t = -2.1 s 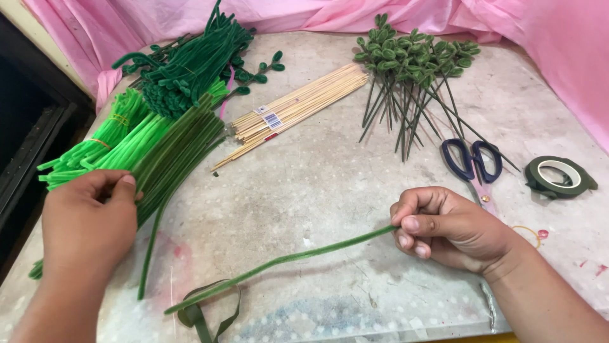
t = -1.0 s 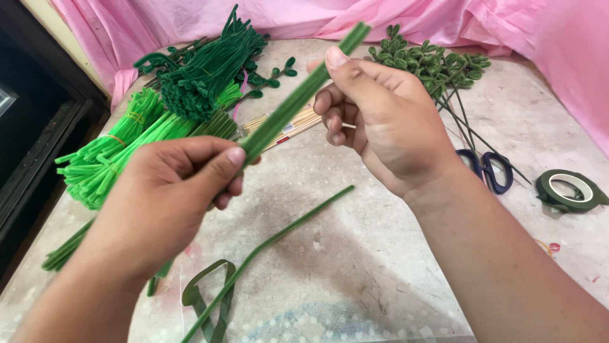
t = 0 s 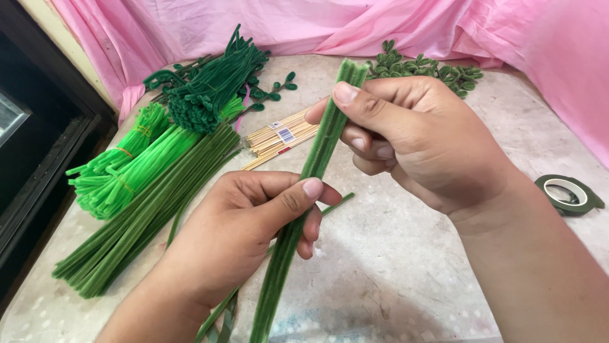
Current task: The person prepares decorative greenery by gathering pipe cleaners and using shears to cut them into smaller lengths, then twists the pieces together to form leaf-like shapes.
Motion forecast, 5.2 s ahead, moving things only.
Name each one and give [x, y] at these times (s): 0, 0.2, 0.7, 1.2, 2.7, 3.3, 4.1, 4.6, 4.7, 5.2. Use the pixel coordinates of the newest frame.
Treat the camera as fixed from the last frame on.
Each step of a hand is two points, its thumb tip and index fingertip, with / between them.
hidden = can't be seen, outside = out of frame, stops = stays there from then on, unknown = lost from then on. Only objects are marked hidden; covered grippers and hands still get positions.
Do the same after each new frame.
bunch of olive green pipe cleaners: [304, 195] [311, 196] [319, 195] [411, 170] [429, 195] [367, 123] [353, 235] [330, 195] [322, 184] [302, 197]
left hand: [321, 184]/[342, 205] [325, 190]/[345, 213] [319, 204]/[342, 232] [296, 249]/[314, 281] [394, 273]/[453, 270] [320, 159]/[351, 155] [335, 208]/[360, 208] [308, 160]/[335, 141] [292, 144]/[319, 127] [289, 143]/[324, 126]
right hand: [340, 91]/[309, 120] [346, 87]/[313, 114] [387, 76]/[364, 91] [512, 88]/[499, 98] [466, 101]/[453, 107] [413, 98]/[422, 99] [337, 137]/[313, 138] [338, 136]/[330, 152] [336, 152]/[317, 173] [307, 168]/[313, 217]

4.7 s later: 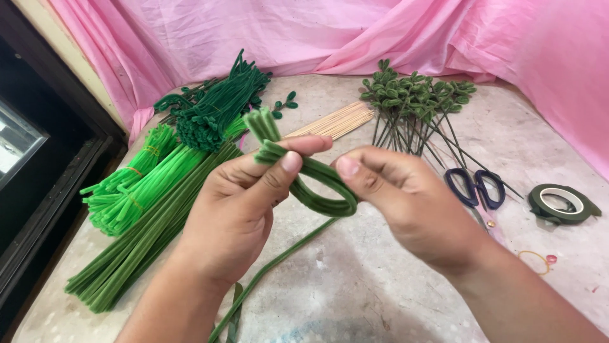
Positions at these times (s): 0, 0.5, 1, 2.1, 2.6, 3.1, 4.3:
bunch of olive green pipe cleaners: [328, 195] [310, 207] [316, 204] [304, 210] [309, 217] [297, 207] [298, 221]
left hand: [301, 160]/[325, 144] [298, 159]/[329, 144] [276, 167]/[245, 104] [289, 182]/[320, 166] [299, 178]/[322, 186] [265, 171]/[264, 168] [275, 142]/[280, 159]
right hand: [340, 166]/[324, 186] [314, 181]/[320, 225] [313, 192]/[326, 235] [299, 192]/[309, 236] [306, 195]/[306, 228] [328, 220]/[329, 264] [324, 238]/[329, 275]

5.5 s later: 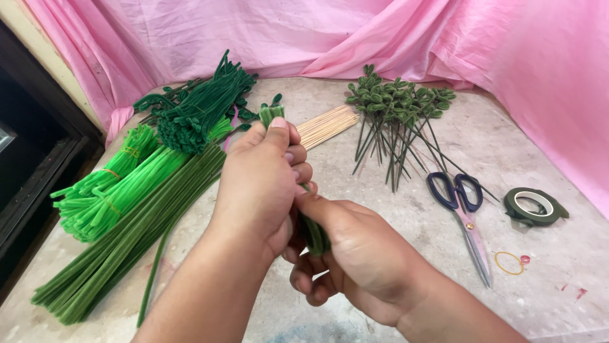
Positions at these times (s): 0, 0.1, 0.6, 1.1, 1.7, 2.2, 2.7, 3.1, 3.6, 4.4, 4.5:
bunch of olive green pipe cleaners: [300, 195] [301, 191] [296, 192] [295, 190] [303, 211] [307, 211] [302, 206] [286, 212] [321, 202] [335, 252] [330, 238]
left hand: [282, 120]/[290, 138] [285, 117]/[292, 134] [284, 119]/[292, 131] [284, 134]/[285, 140] [282, 161]/[283, 161] [279, 165]/[282, 163] [270, 138]/[280, 153] [250, 171]/[249, 167] [273, 195]/[288, 132] [338, 258]/[336, 274] [338, 246]/[336, 269]
right hand: [294, 192]/[294, 236] [288, 199]/[303, 238] [301, 181]/[319, 229] [307, 187]/[329, 231] [313, 215]/[332, 256] [322, 219]/[334, 261] [306, 182]/[309, 225] [299, 225]/[319, 258] [337, 212]/[352, 243] [347, 237]/[389, 270] [351, 201]/[380, 271]

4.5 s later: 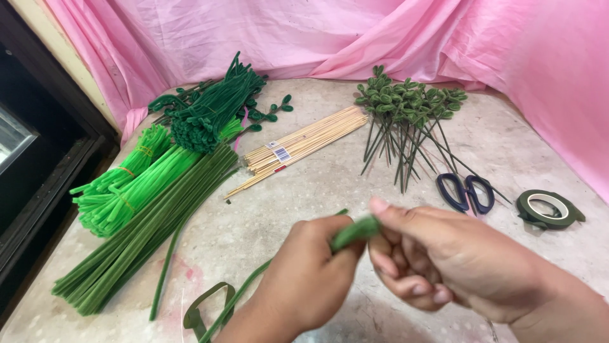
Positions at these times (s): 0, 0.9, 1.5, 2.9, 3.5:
bunch of olive green pipe cleaners: [344, 236] [242, 201] [255, 215] [270, 214] [295, 223]
scissors with navy handles: [471, 208] [477, 224] [451, 241] [446, 266] hidden
left hand: [351, 245]/[350, 267] [256, 151]/[247, 196] [275, 167]/[260, 210] [303, 232]/[265, 238] [323, 262]/[285, 258]
right hand: [366, 200]/[394, 270] [477, 256]/[501, 267] [478, 221]/[455, 216] [444, 303]/[460, 317] unknown

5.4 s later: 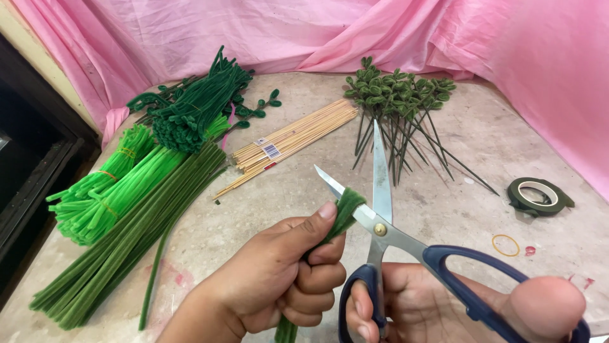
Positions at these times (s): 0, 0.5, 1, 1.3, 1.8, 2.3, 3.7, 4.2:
single olive green pipe cleaner: [303, 227] [303, 227] [303, 227] [303, 227] [303, 227] [277, 228] [35, 229] [228, 239]
bunch of olive green pipe cleaners: [314, 252] [316, 258] [316, 260] [315, 259] [349, 238] [345, 247] stops
scissors with navy handles: [383, 232] [385, 238] [387, 245] [419, 216] [431, 221] [426, 222] stops
bunch of olive green pipe cleaners: hidden hidden hidden hidden hidden hidden [64, 172] [318, 200]
strip of green floral tape: [201, 314] [201, 314] [201, 314] [201, 314] [201, 314] [180, 313] outside outside
left hand: [331, 206]/[312, 260] [328, 224]/[310, 283] [318, 237]/[291, 294] [326, 242]/[296, 289] [352, 262]/[341, 245] [253, 242]/[268, 229] [66, 130]/[77, 134] [309, 202]/[336, 216]

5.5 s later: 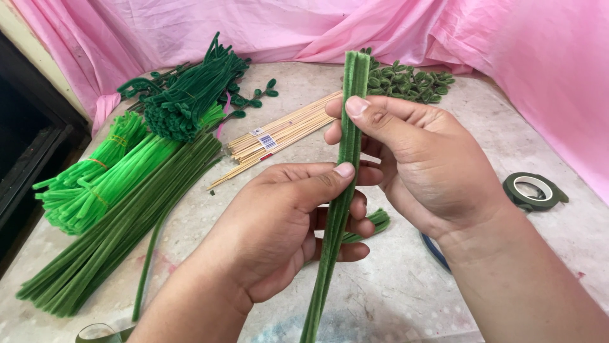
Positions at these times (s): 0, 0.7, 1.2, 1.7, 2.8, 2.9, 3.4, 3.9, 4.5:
bunch of olive green pipe cleaners: [341, 195] [326, 195] [310, 199] [310, 203] [359, 168] [370, 170] [380, 183] [393, 195] [450, 198]
left hand: [351, 168]/[381, 178] [332, 151]/[355, 168] [324, 147]/[347, 171] [322, 158]/[349, 177] [347, 175]/[364, 203] [351, 183]/[371, 211] [346, 165]/[364, 166] [363, 204]/[419, 187] [402, 319]/[461, 306]
right hand: [355, 105]/[329, 108] [330, 117]/[309, 122] [315, 121]/[318, 149] [326, 123]/[316, 133] [433, 51]/[424, 62] [456, 39]/[446, 56] [427, 79]/[417, 93] [388, 112]/[374, 116] [465, 86]/[448, 91]

